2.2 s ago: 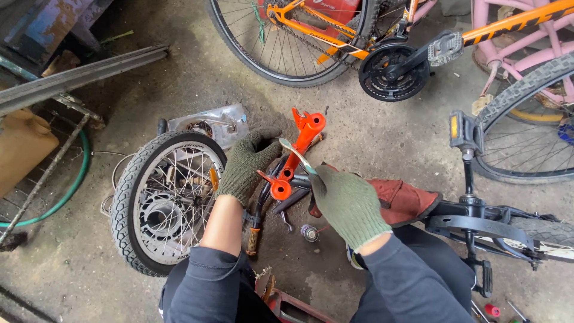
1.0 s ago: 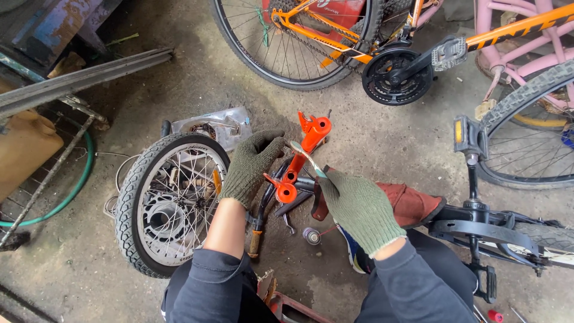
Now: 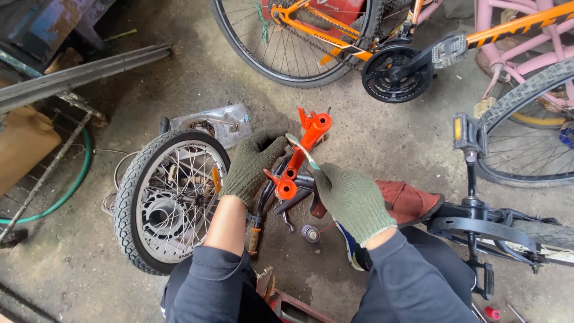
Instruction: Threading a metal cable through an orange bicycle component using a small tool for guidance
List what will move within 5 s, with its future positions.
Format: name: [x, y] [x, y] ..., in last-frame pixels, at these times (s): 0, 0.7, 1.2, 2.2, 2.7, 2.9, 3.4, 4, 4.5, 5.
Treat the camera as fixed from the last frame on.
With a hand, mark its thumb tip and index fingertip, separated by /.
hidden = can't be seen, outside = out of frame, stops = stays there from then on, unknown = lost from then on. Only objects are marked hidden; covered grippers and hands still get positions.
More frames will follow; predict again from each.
white and green toothbrush: [308, 156] [310, 157] [308, 158] [310, 186] hidden hidden hidden [310, 188] [310, 179] [311, 166]
thin brake cable with metal end: [280, 138] [279, 138] [279, 139] [284, 141] [270, 144] [271, 142] [270, 142] [270, 144] [273, 142] [291, 153]
left hand: [291, 136]/[291, 132] [285, 140]/[286, 132] [283, 142]/[284, 131] [264, 139]/[279, 129] [299, 196]/[291, 157] [308, 191]/[299, 169] [309, 193]/[301, 169] [293, 197]/[301, 170] [303, 182]/[303, 168] [297, 161]/[293, 152]
right hand: [314, 179]/[321, 177] [321, 175]/[327, 184] [311, 177]/[318, 178] [310, 199]/[314, 201] [307, 220]/[312, 218] [323, 221]/[317, 206] [303, 223]/[310, 211] [316, 201]/[325, 203] [310, 186]/[312, 173] [309, 170]/[300, 161]

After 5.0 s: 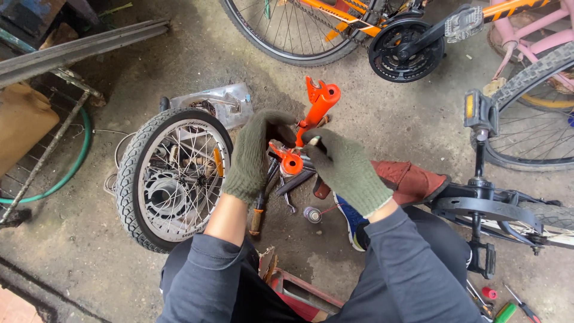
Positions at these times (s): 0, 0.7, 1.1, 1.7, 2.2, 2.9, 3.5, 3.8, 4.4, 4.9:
white and green toothbrush: [314, 142] [294, 128] hidden hidden hidden [311, 144] [318, 144] [318, 149] [319, 151] [313, 150]
thin brake cable with metal end: [294, 127] [293, 127] [288, 119] [291, 118] [289, 118] [285, 114] [284, 114] [279, 110] [289, 119] [290, 116]
left hand: [301, 135]/[296, 126] [285, 118]/[301, 113] [291, 120]/[284, 111] [293, 124]/[292, 123] [306, 141]/[292, 132] [308, 144]/[305, 130] [275, 122]/[277, 114] [268, 115]/[271, 110] [288, 122]/[293, 113] [296, 116]/[289, 106]
right hand: [312, 146]/[303, 136] [291, 136]/[298, 139] [296, 151]/[296, 143] [287, 147]/[294, 143] [294, 146]/[288, 141] [301, 148]/[307, 148] [311, 139]/[312, 135] [302, 149]/[311, 138] [310, 169]/[317, 138] [304, 172]/[305, 150]

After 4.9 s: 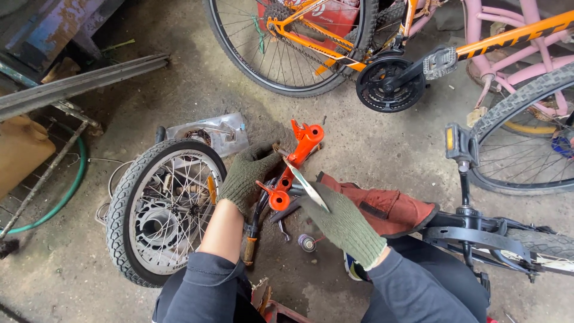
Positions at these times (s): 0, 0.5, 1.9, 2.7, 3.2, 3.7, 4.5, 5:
right hand: [295, 205]/[297, 183] [310, 192]/[307, 182] [320, 181]/[312, 180] [309, 191]/[296, 205] [302, 198]/[297, 212] [296, 196]/[301, 207] [313, 192]/[304, 202] [310, 207]/[311, 197]

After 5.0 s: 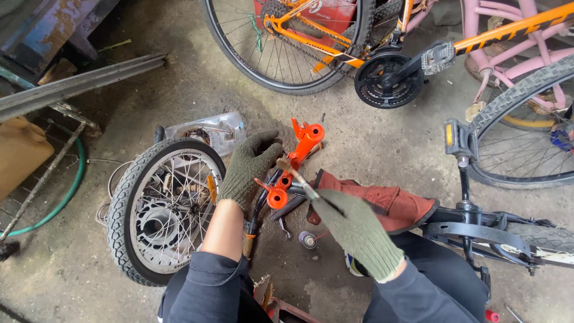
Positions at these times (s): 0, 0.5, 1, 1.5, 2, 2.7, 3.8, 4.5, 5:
white and green toothbrush: [306, 186] [302, 171] [303, 162] [299, 164] [305, 165] [305, 163] stops
right hand: [308, 202]/[308, 192] [315, 202]/[320, 183] [319, 196]/[319, 182] [305, 188]/[315, 180] [306, 190]/[326, 183] [325, 187]/[325, 177] [331, 201]/[316, 159] [302, 187]/[313, 178] [297, 191]/[308, 182]

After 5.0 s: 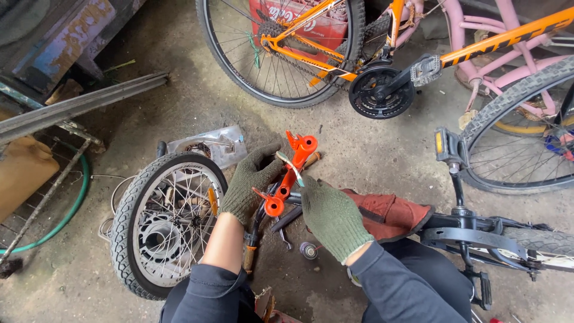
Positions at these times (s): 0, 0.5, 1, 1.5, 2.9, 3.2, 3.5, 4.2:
left hand: [282, 159]/[279, 145] [282, 159]/[279, 144] [281, 160]/[278, 146] [283, 162]/[277, 146] [268, 164]/[266, 142] [269, 161]/[268, 140] [272, 152]/[271, 142] [272, 155]/[271, 146]
right hand: [292, 203]/[303, 193] [290, 197]/[301, 190] [290, 196]/[300, 193] [291, 199]/[301, 198] [301, 201]/[310, 196] [307, 205]/[313, 200] [310, 200]/[311, 198] [312, 198]/[310, 177]

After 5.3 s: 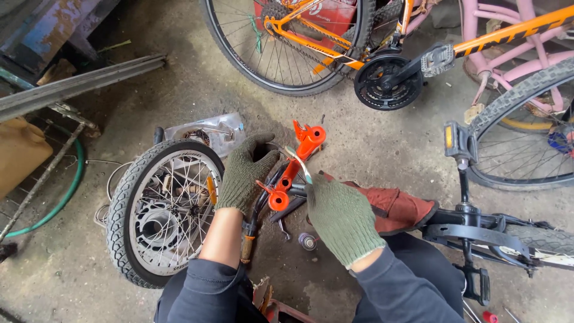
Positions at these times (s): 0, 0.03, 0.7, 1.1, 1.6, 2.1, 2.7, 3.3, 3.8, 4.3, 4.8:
white and green toothbrush: [303, 167] [302, 166] [303, 166] [302, 162] [299, 160] [302, 166] [295, 161] [298, 165] [294, 159] [295, 165] [302, 169]
left hand: [277, 147]/[273, 135] [274, 144]/[273, 136] [279, 147]/[268, 128] [279, 145]/[264, 126] [278, 143]/[263, 126] [278, 147]/[264, 130] [268, 143]/[269, 129] [259, 147]/[267, 129] [264, 147]/[270, 130] stops
right hand: [298, 182]/[314, 183] [298, 182]/[315, 184] [300, 194]/[309, 188] [297, 192]/[307, 186] [293, 186]/[305, 181] [297, 191]/[310, 187] [296, 188]/[307, 181] [301, 182]/[313, 186] [305, 181]/[311, 171] [306, 185]/[312, 182] [307, 182]/[315, 184]

